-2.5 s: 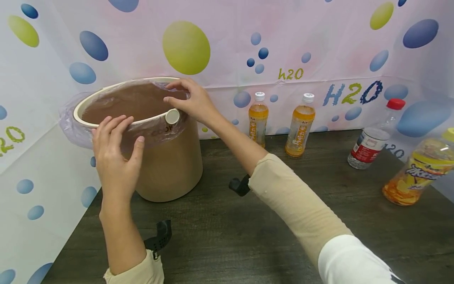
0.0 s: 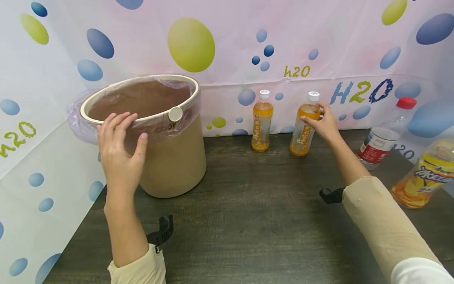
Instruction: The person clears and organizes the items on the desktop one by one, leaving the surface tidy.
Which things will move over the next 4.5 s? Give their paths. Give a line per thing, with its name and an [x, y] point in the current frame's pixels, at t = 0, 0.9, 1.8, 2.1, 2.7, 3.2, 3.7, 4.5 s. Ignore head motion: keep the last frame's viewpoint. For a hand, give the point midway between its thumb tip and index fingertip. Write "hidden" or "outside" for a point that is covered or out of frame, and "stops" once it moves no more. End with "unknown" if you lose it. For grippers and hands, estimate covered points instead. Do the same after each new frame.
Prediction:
orange-label bottle with white cap: hidden [300, 126] [275, 116] [266, 112] [257, 96] [254, 84] [253, 78] [233, 69]

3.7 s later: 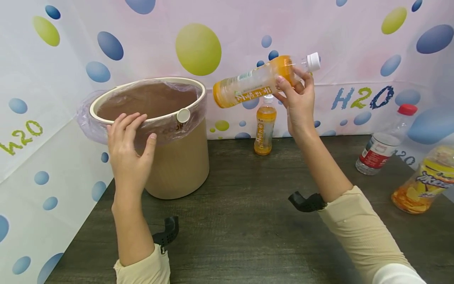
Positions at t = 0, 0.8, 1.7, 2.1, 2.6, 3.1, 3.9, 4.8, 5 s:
orange-label bottle with white cap: [262, 81] [244, 72] [218, 77] [207, 78] [195, 82] [184, 88] [179, 107] hidden hidden
right hand: [287, 71] [272, 69] [245, 71] [232, 67] [217, 66] [200, 73] [190, 83] [244, 90] [259, 93]

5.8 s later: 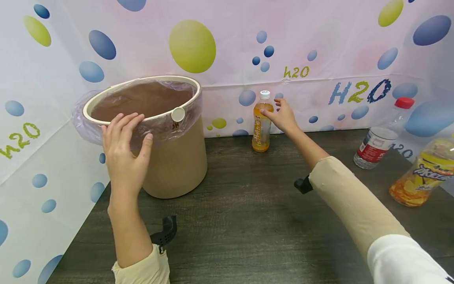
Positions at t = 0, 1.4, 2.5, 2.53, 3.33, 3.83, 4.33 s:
orange-label bottle with white cap: [262, 124] [262, 128] [256, 120] [255, 118] [251, 103] [255, 95] [256, 88]
right hand: [268, 104] [270, 112] [273, 105] [273, 104] [275, 90] [281, 87] [285, 85]

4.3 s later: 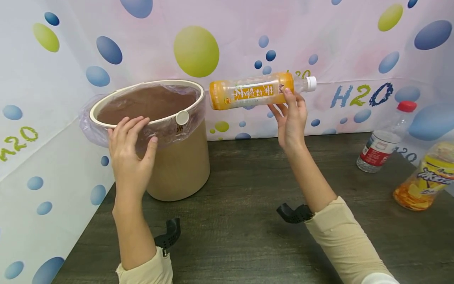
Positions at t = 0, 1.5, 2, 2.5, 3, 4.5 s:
orange-label bottle with white cap: [259, 91] [222, 81] [212, 81] [201, 83] [191, 87] [177, 97]
right hand: [288, 88] [252, 77] [242, 76] [231, 74] [217, 73] [188, 84]

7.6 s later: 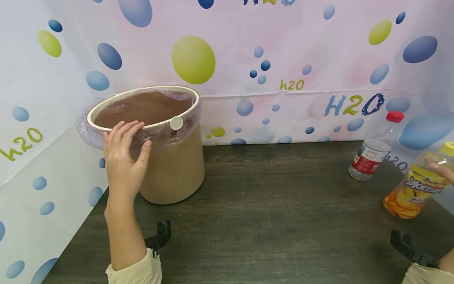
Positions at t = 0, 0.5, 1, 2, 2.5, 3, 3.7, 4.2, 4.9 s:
yellow-label iced tea bottle with yellow cap: hidden hidden [408, 175] [354, 157] [333, 156] [314, 154] [291, 152] [272, 137] [253, 92]

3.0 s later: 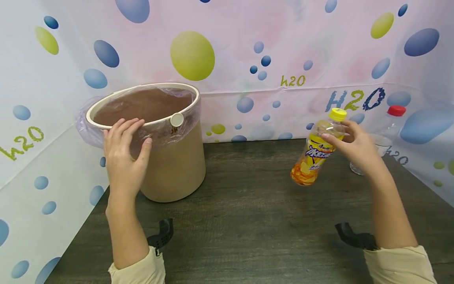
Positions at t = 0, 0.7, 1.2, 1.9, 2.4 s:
yellow-label iced tea bottle with yellow cap: [317, 150] [293, 148] [275, 133] [258, 87] [240, 57]
right hand: [333, 127] [312, 125] [291, 109] [277, 60] [266, 33]

